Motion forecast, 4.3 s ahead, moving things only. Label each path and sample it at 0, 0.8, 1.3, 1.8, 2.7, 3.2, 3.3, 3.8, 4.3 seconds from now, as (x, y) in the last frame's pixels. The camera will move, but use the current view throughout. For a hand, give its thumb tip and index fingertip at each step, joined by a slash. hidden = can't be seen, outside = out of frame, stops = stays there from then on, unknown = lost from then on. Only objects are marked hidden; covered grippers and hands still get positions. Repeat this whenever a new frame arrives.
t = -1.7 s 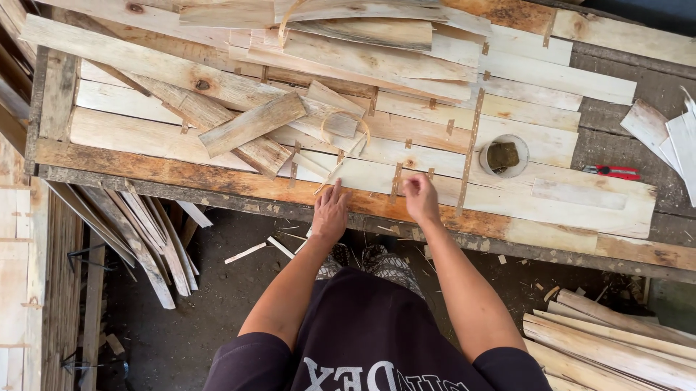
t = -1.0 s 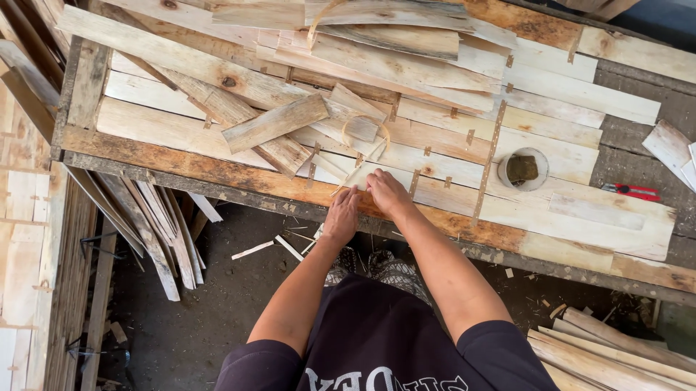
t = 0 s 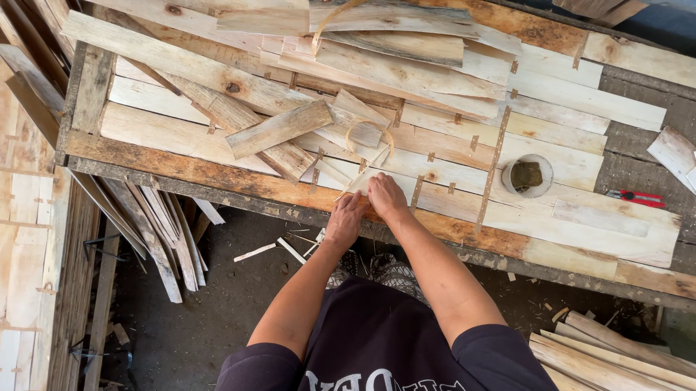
strip of brown paper tape: (375, 124) (375, 124) (375, 124) (375, 124) (375, 124) (375, 124) (375, 124) (375, 124) (388, 147)
left hand: (356, 217)/(367, 203) (357, 219)/(367, 205) (359, 220)/(368, 207) (357, 219)/(361, 201) (358, 222)/(363, 206) (372, 233)/(365, 198) (368, 232)/(361, 199) (372, 224)/(366, 194) (365, 201)/(358, 187)
right hand: (371, 193)/(373, 191) (366, 190)/(379, 189) (368, 195)/(381, 183) (369, 210)/(381, 191) (370, 195)/(381, 192) (382, 190)/(383, 186) (385, 190)/(385, 186) (387, 176)/(388, 168) (397, 174)/(398, 170)

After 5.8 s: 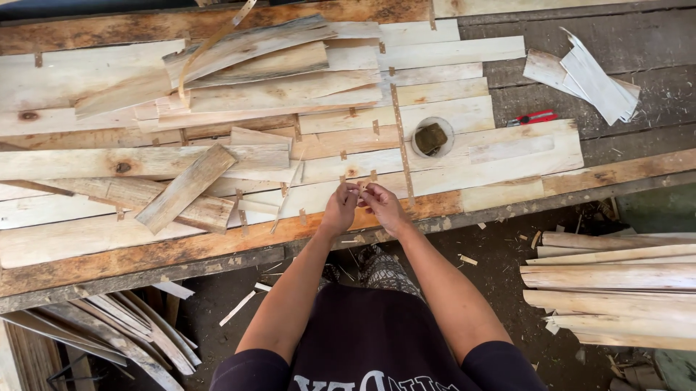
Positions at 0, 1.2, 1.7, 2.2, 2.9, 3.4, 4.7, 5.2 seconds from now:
strip of brown paper tape: (360, 192) (427, 146) (423, 134) (429, 121) (427, 134) (403, 164) (372, 213) (372, 216)
left hand: (356, 192)/(357, 191) (417, 159)/(416, 170) (418, 147)/(415, 165) (423, 136)/(415, 156) (427, 149)/(420, 169) (398, 184)/(399, 191) (370, 224)/(373, 231) (372, 228)/(376, 236)
right hand: (362, 193)/(357, 189) (432, 139)/(428, 136) (416, 145)/(437, 128) (420, 133)/(445, 115) (422, 119)/(443, 120) (444, 125)/(442, 130) (366, 198)/(375, 194) (365, 201)/(373, 194)

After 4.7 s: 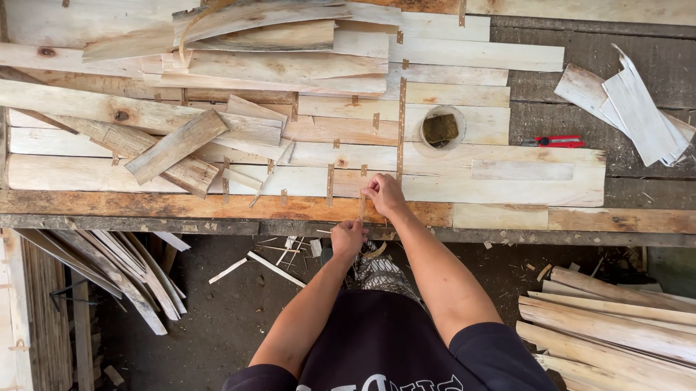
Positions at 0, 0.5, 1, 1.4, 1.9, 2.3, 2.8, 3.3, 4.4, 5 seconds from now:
strip of brown paper tape: (362, 207) (361, 210) (360, 211) (363, 221) (351, 211) (344, 188) (341, 187) (340, 184) (367, 173) (380, 162)
left hand: (359, 218)/(363, 225) (360, 223)/(363, 231) (359, 223)/(362, 231) (366, 224)/(365, 228) (361, 219)/(357, 223) (341, 201)/(342, 202) (338, 198)/(338, 200) (338, 195)/(337, 198) (364, 189)/(358, 182) (374, 174)/(373, 175)
right hand: (362, 191)/(372, 189) (360, 194)/(370, 188) (357, 198)/(370, 187) (357, 202)/(371, 186) (359, 187)/(372, 185) (354, 199)/(370, 188) (360, 192)/(373, 190) (357, 204)/(372, 189) (369, 198)/(370, 190) (426, 173)/(428, 189)

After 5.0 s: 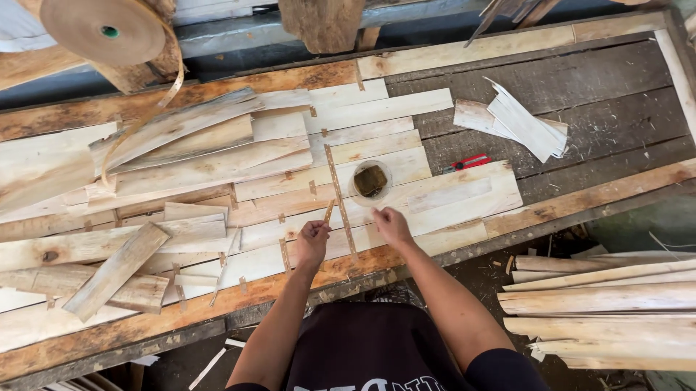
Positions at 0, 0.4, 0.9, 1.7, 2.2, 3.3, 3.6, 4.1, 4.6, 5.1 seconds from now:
clear plastic cup with sponge: (370, 181) (388, 179) (447, 141) (464, 132) (463, 134) (457, 140) stops
strip of brown paper tape: (328, 213) (352, 189) (406, 154) (449, 139) (455, 137) (418, 156) (383, 141) (365, 123) (359, 124) (359, 123)
left hand: (327, 225)/(326, 226) (351, 198)/(351, 200) (405, 168)/(401, 164) (445, 150)/(434, 149) (451, 145)/(435, 145) (418, 163)/(415, 168) (385, 151)/(387, 157) (365, 128)/(364, 132) (361, 121)/(364, 128) (359, 122)/(363, 129)
right hand: (372, 211)/(379, 225) (396, 181)/(406, 178) (452, 149)/(455, 147) (469, 135)/(480, 125) (455, 139)/(478, 119) (464, 115)/(477, 106) (423, 106)/(423, 104) (368, 99)/(367, 96) (352, 104)/(363, 105) (350, 105)/(364, 106)

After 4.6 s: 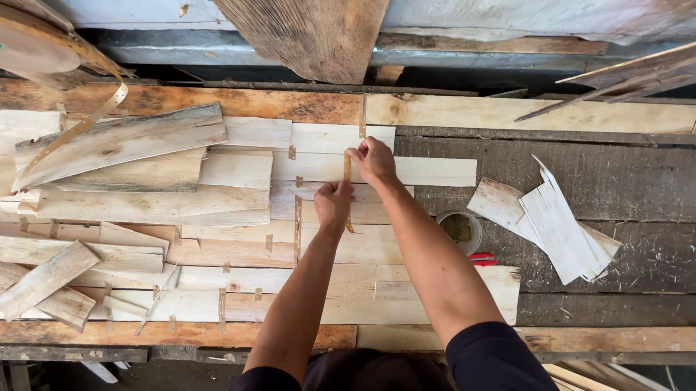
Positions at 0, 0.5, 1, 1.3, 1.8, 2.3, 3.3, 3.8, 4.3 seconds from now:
strip of brown paper tape: (347, 179) (347, 177) (347, 176) (347, 175) (356, 177) (345, 209) (338, 194) (341, 195) (375, 198)
left hand: (347, 180)/(350, 187) (346, 178)/(350, 186) (347, 176)/(350, 185) (346, 177)/(350, 185) (358, 179)/(353, 184) (371, 203)/(368, 205) (340, 199)/(343, 204) (341, 198)/(343, 206) (376, 199)/(378, 209)
right hand: (347, 150)/(361, 154) (344, 150)/(362, 155) (345, 149)/(363, 154) (342, 151)/(362, 155) (342, 154)/(362, 152) (342, 158)/(363, 151) (355, 172)/(360, 179) (378, 166)/(377, 180) (380, 175)/(388, 177)

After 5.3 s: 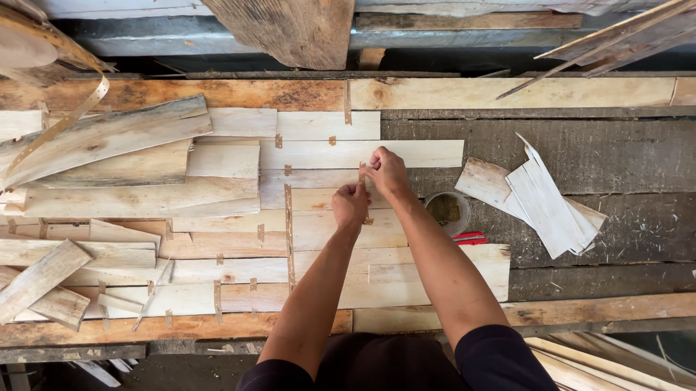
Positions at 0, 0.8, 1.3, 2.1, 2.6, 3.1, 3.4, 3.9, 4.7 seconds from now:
strip of brown paper tape: (362, 184) (366, 199) (347, 202) (348, 198) (351, 200) (348, 198) (345, 203) (354, 228) (341, 203)
left hand: (361, 183)/(365, 191) (379, 205)/(376, 205) (355, 204)/(351, 202) (355, 203)/(352, 201) (353, 202)/(351, 200) (351, 201)/(347, 199) (346, 206)/(346, 207) (353, 234)/(349, 224) (338, 198)/(341, 205)
right hand: (358, 171)/(374, 164) (353, 173)/(372, 162) (357, 165)/(373, 164) (358, 164)/(378, 160) (356, 175)/(375, 161) (373, 163)/(375, 160) (380, 176)/(380, 174) (361, 224)/(364, 219) (344, 192)/(351, 193)

